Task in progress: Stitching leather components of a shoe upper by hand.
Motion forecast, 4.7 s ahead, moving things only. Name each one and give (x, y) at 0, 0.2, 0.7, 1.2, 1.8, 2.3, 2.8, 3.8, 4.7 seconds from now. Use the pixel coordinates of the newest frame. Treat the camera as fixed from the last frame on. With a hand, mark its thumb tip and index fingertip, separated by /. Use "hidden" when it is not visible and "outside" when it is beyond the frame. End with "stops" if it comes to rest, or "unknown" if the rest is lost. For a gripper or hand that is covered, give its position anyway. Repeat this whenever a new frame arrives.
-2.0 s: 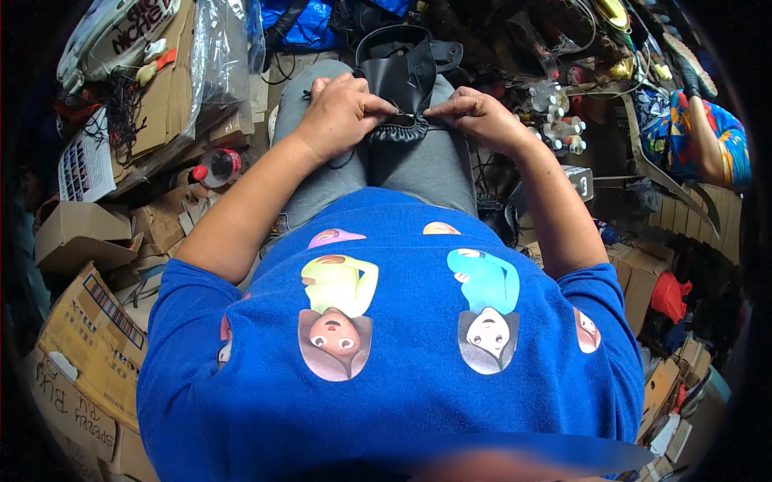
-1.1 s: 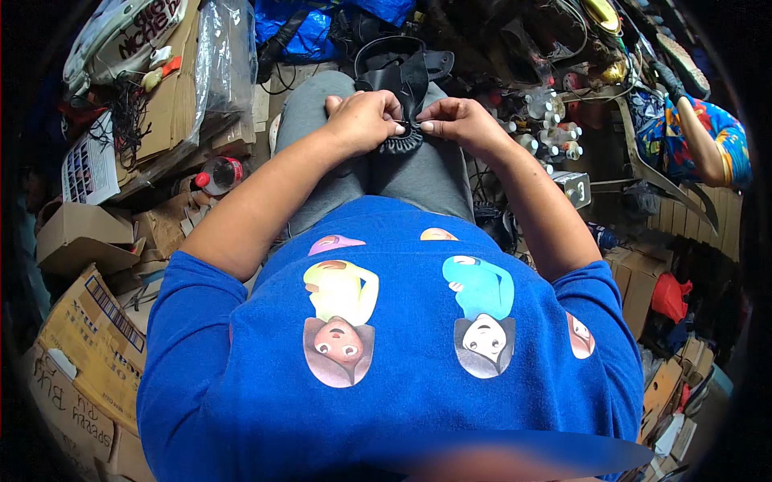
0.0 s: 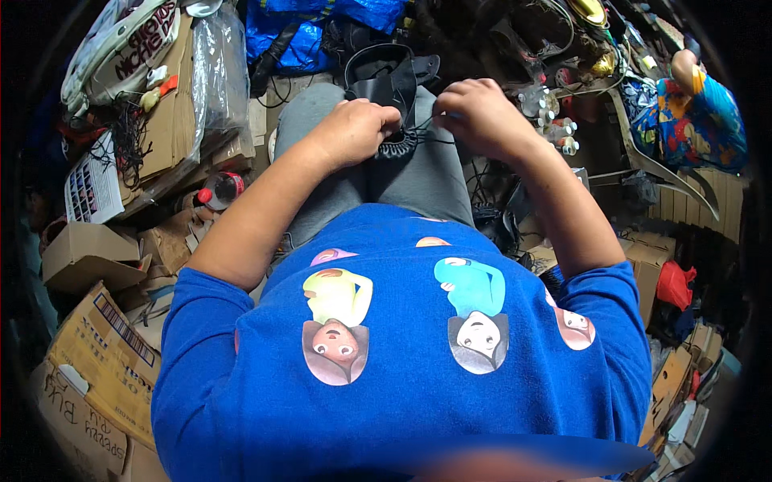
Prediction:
black stitching thread: (425, 128) (403, 120) (355, 133) (346, 123) (423, 113) (422, 126) (417, 131) (435, 124) (316, 110)
metal stitching needle: hidden hidden (481, 79) (452, 94) (421, 112) (421, 128) (412, 131) hidden hidden
left hand: (383, 134)/(390, 127) (378, 133)/(389, 126) (294, 116)/(297, 111) (189, 152)/(188, 144) (401, 121)/(406, 99) (407, 127)/(406, 119) (394, 132)/(416, 125) (368, 133)/(368, 110) (258, 63)/(270, 71)
right hand: (443, 120)/(442, 113) (431, 129)/(424, 128) (493, 79)/(486, 82) (528, 154)/(526, 148) (437, 115)/(429, 106) (431, 132)/(425, 125) (433, 140)/(424, 132) (492, 115)/(479, 115) (538, 142)/(518, 141)

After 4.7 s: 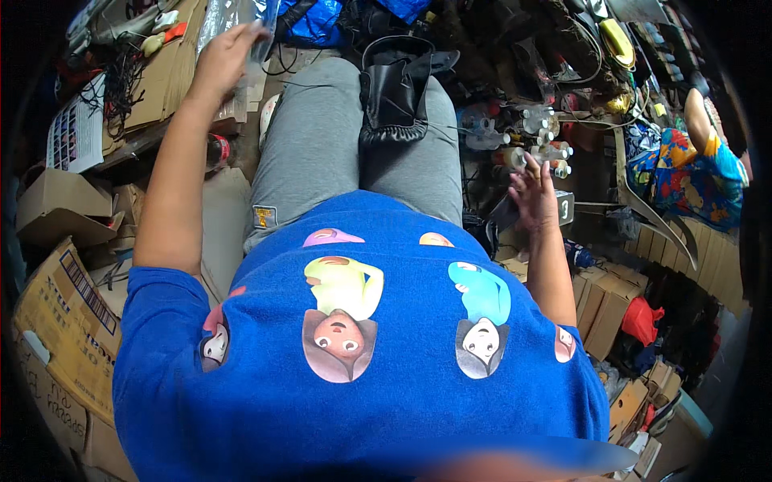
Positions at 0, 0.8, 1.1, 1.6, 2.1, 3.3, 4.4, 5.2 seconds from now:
black stitching thread: (323, 84) (424, 132) (435, 149) (429, 140) (427, 135) (422, 136) (425, 133) (415, 125)
metal stitching needle: hidden hidden (464, 149) (424, 128) (426, 125) (412, 124) (418, 125) (417, 127)
left hand: (276, 24)/(286, 35) (434, 110)/(423, 99) (430, 109)/(423, 99) (415, 113)/(421, 108) (411, 114)/(426, 112) (364, 121)/(380, 114) (387, 122)/(402, 119) (399, 129)/(396, 122)
right hand: (537, 162)/(517, 156) (427, 150)/(440, 154) (466, 169)/(478, 176) (452, 144)/(435, 128) (452, 138)/(438, 125) (447, 146)/(429, 129) (442, 139)/(426, 126) (424, 130)/(429, 127)

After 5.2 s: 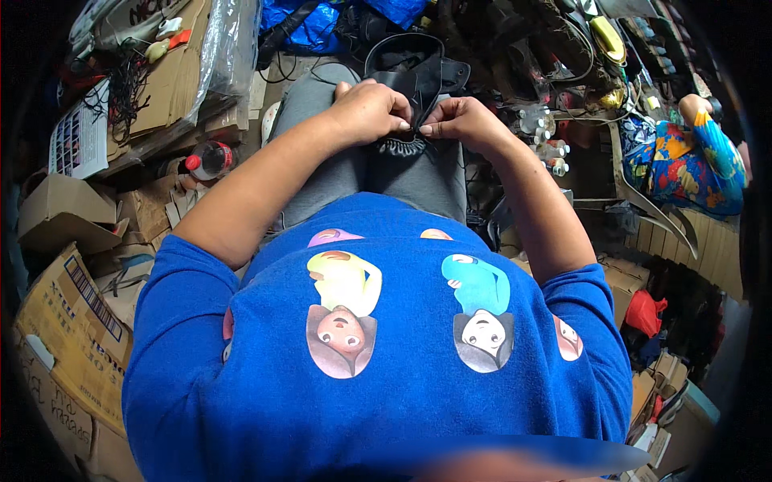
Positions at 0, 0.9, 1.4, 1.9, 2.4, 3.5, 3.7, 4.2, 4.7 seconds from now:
black stitching thread: (416, 127) (433, 121) (391, 117) (384, 113) (440, 129) (423, 128) (421, 115) (420, 125) (414, 119)
metal stitching needle: (419, 129) (458, 122) (478, 119) (475, 138) hidden hidden hidden hidden hidden
left hand: (402, 131)/(398, 124) (393, 129)/(398, 123) (305, 108)/(312, 103) (253, 103)/(257, 92) (389, 113)/(408, 87) (398, 127)/(424, 123) (398, 123)/(417, 115) (395, 123)/(402, 103) (329, 25)/(333, 58)
right hand: (425, 131)/(430, 129) (457, 120)/(456, 110) (487, 125)/(488, 122) (488, 148)/(491, 144) (465, 128)/(461, 118) (446, 139)/(432, 135) (436, 131)/(425, 128) (441, 126)/(444, 134) (468, 142)/(468, 145)

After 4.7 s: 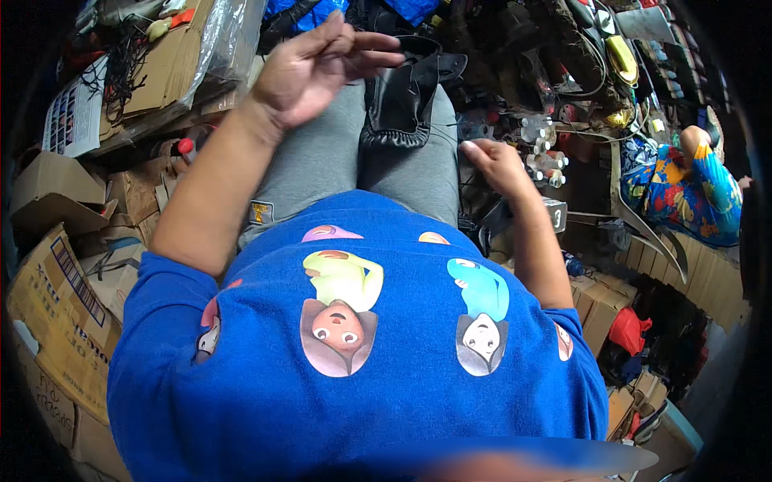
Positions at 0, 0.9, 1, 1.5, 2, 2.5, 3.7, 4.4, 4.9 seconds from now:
black stitching thread: (416, 118) (444, 127) (443, 130) (419, 136) (445, 157) (440, 150) (431, 140) (423, 136) (415, 131)
metal stitching needle: hidden hidden hidden hidden hidden (434, 134) (430, 129) (415, 129) (410, 128)
left hand: (338, 13)/(338, 48) (433, 95)/(415, 72) (425, 96)/(418, 79) (432, 117)/(425, 98) (437, 116)/(427, 100) (426, 118)/(431, 112) (415, 128)/(436, 118) (405, 97)/(434, 91) (374, 123)/(381, 118)
right hand: (469, 146)/(468, 149) (490, 137)/(477, 133) (481, 127)/(468, 124) (426, 146)/(439, 151) (459, 171)/(477, 183) (461, 157)/(448, 139) (452, 139)/(440, 132) (441, 146)/(434, 133) (450, 161)/(432, 139)

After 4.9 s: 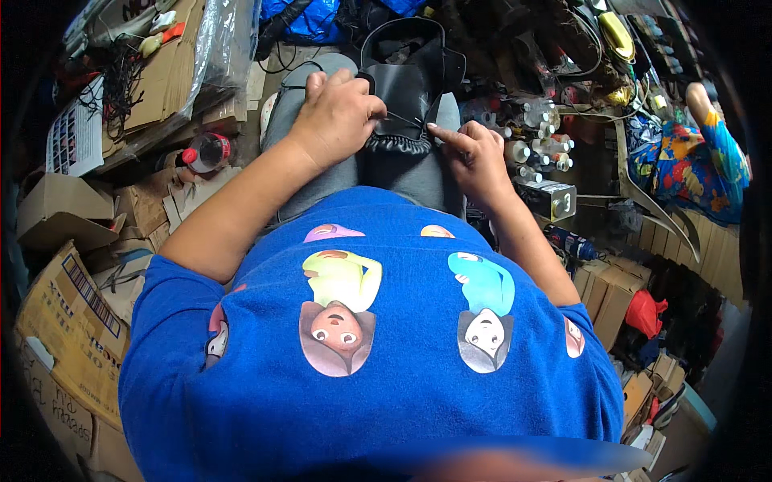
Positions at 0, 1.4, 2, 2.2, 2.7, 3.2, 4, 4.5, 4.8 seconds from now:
metal stitching needle: (410, 122) (419, 123) (422, 122) (421, 121) (424, 125) (413, 125) (407, 126) (423, 127) (438, 123)
left hand: (373, 119)/(380, 113) (386, 121)/(395, 118) (376, 121)/(398, 119) (385, 125)/(400, 117) (408, 131)/(406, 114) (373, 107)/(378, 99) (377, 127)/(380, 115) (406, 119)/(406, 111) (382, 117)/(385, 112)
right hand: (453, 151)/(433, 130) (441, 138)/(432, 123) (443, 137)/(433, 124) (440, 136)/(430, 122) (432, 133)/(430, 124) (430, 130)/(433, 129) (430, 130)/(434, 130) (431, 131)/(435, 128) (445, 127)/(451, 128)

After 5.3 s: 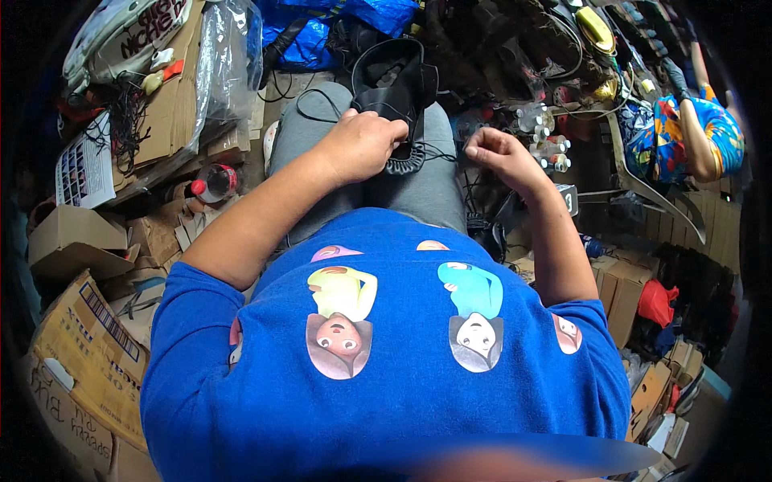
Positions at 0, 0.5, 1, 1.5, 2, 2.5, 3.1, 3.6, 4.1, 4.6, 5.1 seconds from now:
black stitching thread: (437, 152) (437, 149) (420, 141) (367, 135) (382, 137) (437, 145) (425, 142) (420, 141) (415, 134) (385, 139) (366, 137)
left hand: (393, 144)/(394, 142) (391, 147)/(398, 141) (388, 144)/(395, 141) (301, 142)/(305, 134) (294, 148)/(293, 140) (389, 123)/(397, 99) (414, 139)/(414, 126) (400, 145)/(417, 137) (402, 132)/(414, 122) (301, 143)/(288, 145) (244, 78)/(241, 119)
right hand: (462, 155)/(466, 153) (464, 153)/(468, 151) (442, 137)/(443, 135) (476, 127)/(476, 127) (467, 156)/(472, 147) (487, 148)/(476, 133) (432, 146)/(428, 136) (436, 152)/(428, 148) (438, 143)/(424, 141) (585, 142)/(550, 108) (467, 163)/(482, 170)

